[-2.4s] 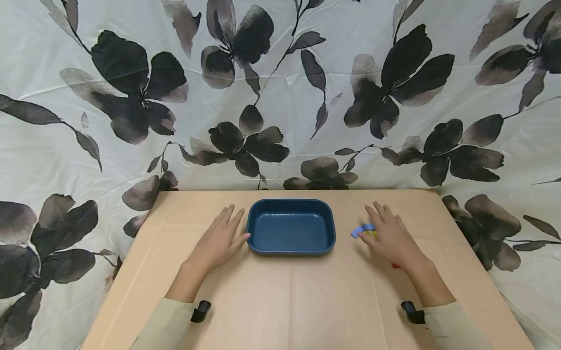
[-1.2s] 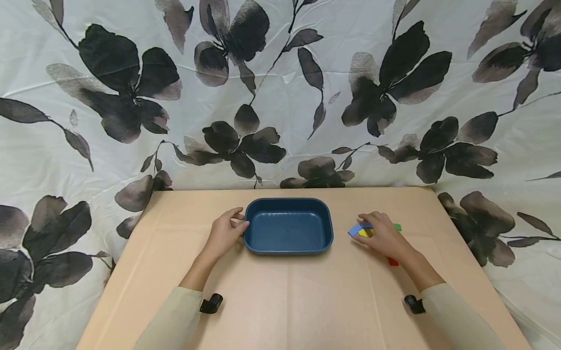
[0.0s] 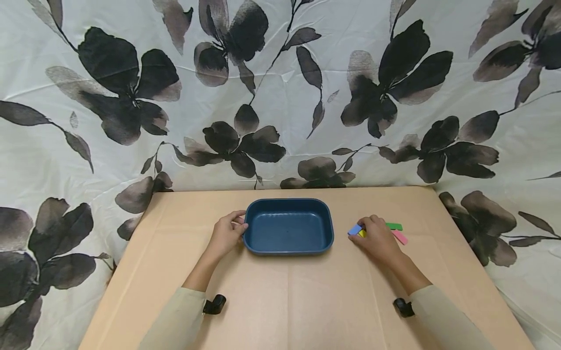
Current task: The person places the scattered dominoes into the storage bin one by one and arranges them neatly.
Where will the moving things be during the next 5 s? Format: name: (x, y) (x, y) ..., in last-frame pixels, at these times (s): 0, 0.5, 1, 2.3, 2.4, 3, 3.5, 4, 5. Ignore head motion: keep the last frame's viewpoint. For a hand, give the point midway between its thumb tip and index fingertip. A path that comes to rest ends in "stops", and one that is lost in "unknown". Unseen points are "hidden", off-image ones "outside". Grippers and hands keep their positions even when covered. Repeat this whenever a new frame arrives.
light blue domino: (355, 229) (346, 223) (329, 212) (276, 220) (274, 222) (265, 228) (263, 230) (262, 232) (258, 233)
right hand: (354, 232) (346, 224) (327, 214) (273, 223) (270, 223) (261, 229) (260, 232) (260, 234) (256, 234)

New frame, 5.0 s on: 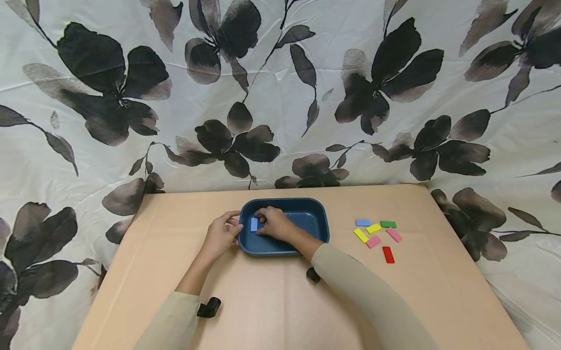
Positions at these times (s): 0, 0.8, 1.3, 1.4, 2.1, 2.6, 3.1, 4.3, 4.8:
light blue domino: (363, 223) (363, 223) (363, 223) (363, 223) (363, 223) (354, 232) (354, 232) (339, 219) (324, 212)
right hand: (253, 226) (278, 204) (322, 196) (329, 198) (359, 220) (362, 234) (362, 237) (346, 222) (329, 215)

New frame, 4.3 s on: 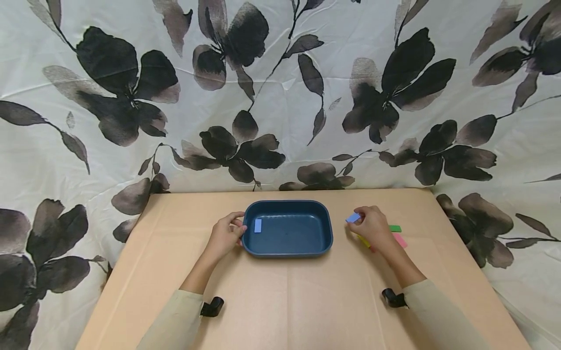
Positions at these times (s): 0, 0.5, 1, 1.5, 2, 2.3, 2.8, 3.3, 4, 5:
light blue domino: (353, 218) (340, 212) (315, 209) (294, 212) (279, 221) (276, 223) (269, 225) (265, 227) stops
right hand: (351, 219) (336, 213) (313, 210) (291, 213) (276, 222) (272, 223) (266, 225) (262, 227) stops

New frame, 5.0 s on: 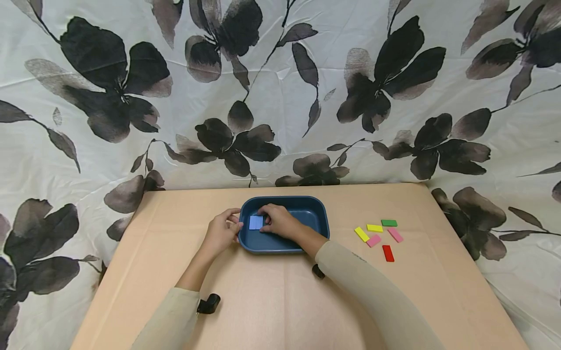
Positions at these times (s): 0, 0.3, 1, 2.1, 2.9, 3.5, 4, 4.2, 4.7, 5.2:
yellow domino: (362, 234) (362, 234) (362, 234) (362, 234) (361, 219) (356, 218) (354, 218) (351, 214) (338, 199) (323, 195)
left hand: (240, 218) (240, 218) (240, 217) (245, 206) stops
right hand: (256, 224) (257, 223) (285, 204) (350, 198) (358, 221) (353, 221) (353, 221) (351, 216) (337, 202) (321, 199)

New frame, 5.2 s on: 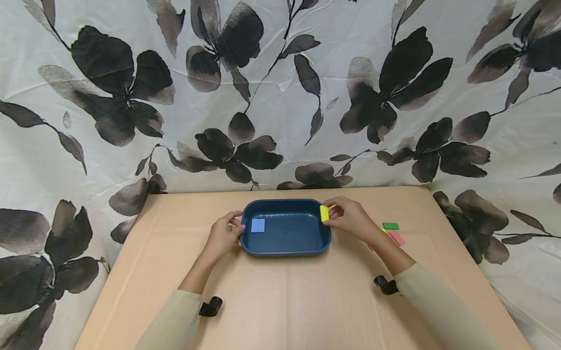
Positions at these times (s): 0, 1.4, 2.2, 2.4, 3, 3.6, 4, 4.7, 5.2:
yellow domino: (324, 213) (267, 236) (259, 241) (259, 240) (262, 236) (259, 241) stops
left hand: (242, 221) (235, 230) stops
right hand: (322, 216) (266, 238) (258, 242) (258, 241) (261, 237) (264, 232) (285, 220) (364, 228) (379, 243)

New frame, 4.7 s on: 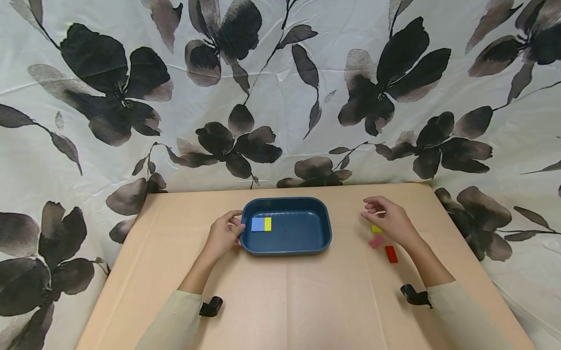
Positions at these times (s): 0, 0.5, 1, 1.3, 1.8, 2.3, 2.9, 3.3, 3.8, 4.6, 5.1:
yellow domino: (377, 228) (377, 228) (379, 233) (379, 232) (378, 232) (375, 232) (345, 222) (323, 216) (297, 215) (275, 226) (271, 229)
right hand: (363, 209) (378, 222) (380, 234) (378, 235) (379, 236) (374, 233) (346, 223) (324, 217) (299, 217) (274, 228) (271, 231)

